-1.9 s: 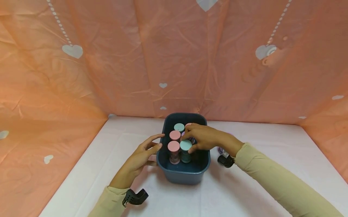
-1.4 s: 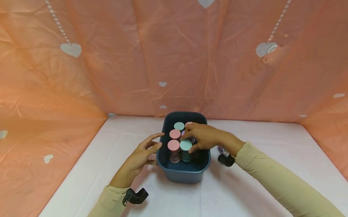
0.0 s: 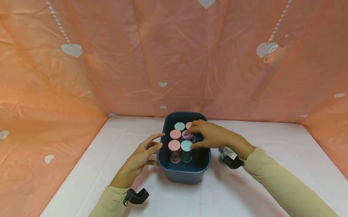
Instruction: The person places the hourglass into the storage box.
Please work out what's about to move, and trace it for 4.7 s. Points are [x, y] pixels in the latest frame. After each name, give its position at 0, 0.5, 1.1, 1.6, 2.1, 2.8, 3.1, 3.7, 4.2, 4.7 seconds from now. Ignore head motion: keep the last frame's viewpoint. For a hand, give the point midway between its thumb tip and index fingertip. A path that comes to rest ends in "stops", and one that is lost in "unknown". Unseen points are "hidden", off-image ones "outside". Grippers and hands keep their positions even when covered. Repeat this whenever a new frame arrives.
mint green hourglass: hidden [227, 154] [227, 154] [228, 155] [227, 158] [228, 156] [228, 155] [230, 147] [231, 143] [233, 141]
right hand: [186, 144] [212, 138] [228, 146] [227, 152] [226, 156] [227, 154] [227, 153] [229, 143] [231, 139] [235, 136]

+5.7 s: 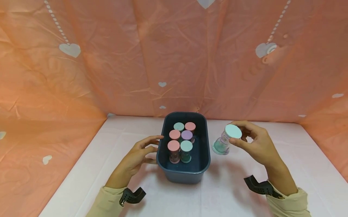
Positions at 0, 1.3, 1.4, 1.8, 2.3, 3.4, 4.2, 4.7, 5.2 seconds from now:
mint green hourglass: [227, 139] [202, 142] [198, 143] [187, 152] [181, 161] [174, 163] stops
right hand: [229, 135] [199, 139] [195, 140] [183, 151] [177, 161] [171, 164] [169, 161] [171, 156] [194, 144]

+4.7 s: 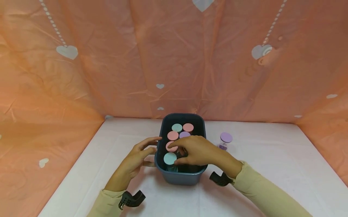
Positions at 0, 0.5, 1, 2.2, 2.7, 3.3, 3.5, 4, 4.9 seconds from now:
purple hourglass: [224, 143] [224, 143] [224, 143] [224, 143] [222, 144] [223, 144] [222, 144] [223, 141] [225, 130]
right hand: [169, 157] [192, 145] [213, 134] [223, 139] [222, 140] [221, 140] [221, 141] [222, 136] [222, 124]

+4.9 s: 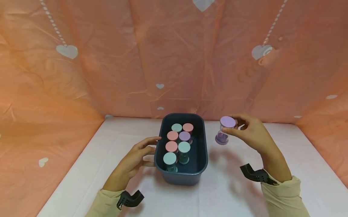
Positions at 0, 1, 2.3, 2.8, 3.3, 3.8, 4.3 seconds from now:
purple hourglass: [225, 131] [217, 126] [198, 137] [194, 146] [190, 153] [186, 159] [184, 163]
right hand: [222, 124] [213, 120] [193, 133] [189, 142] [185, 151] [182, 157] [181, 162]

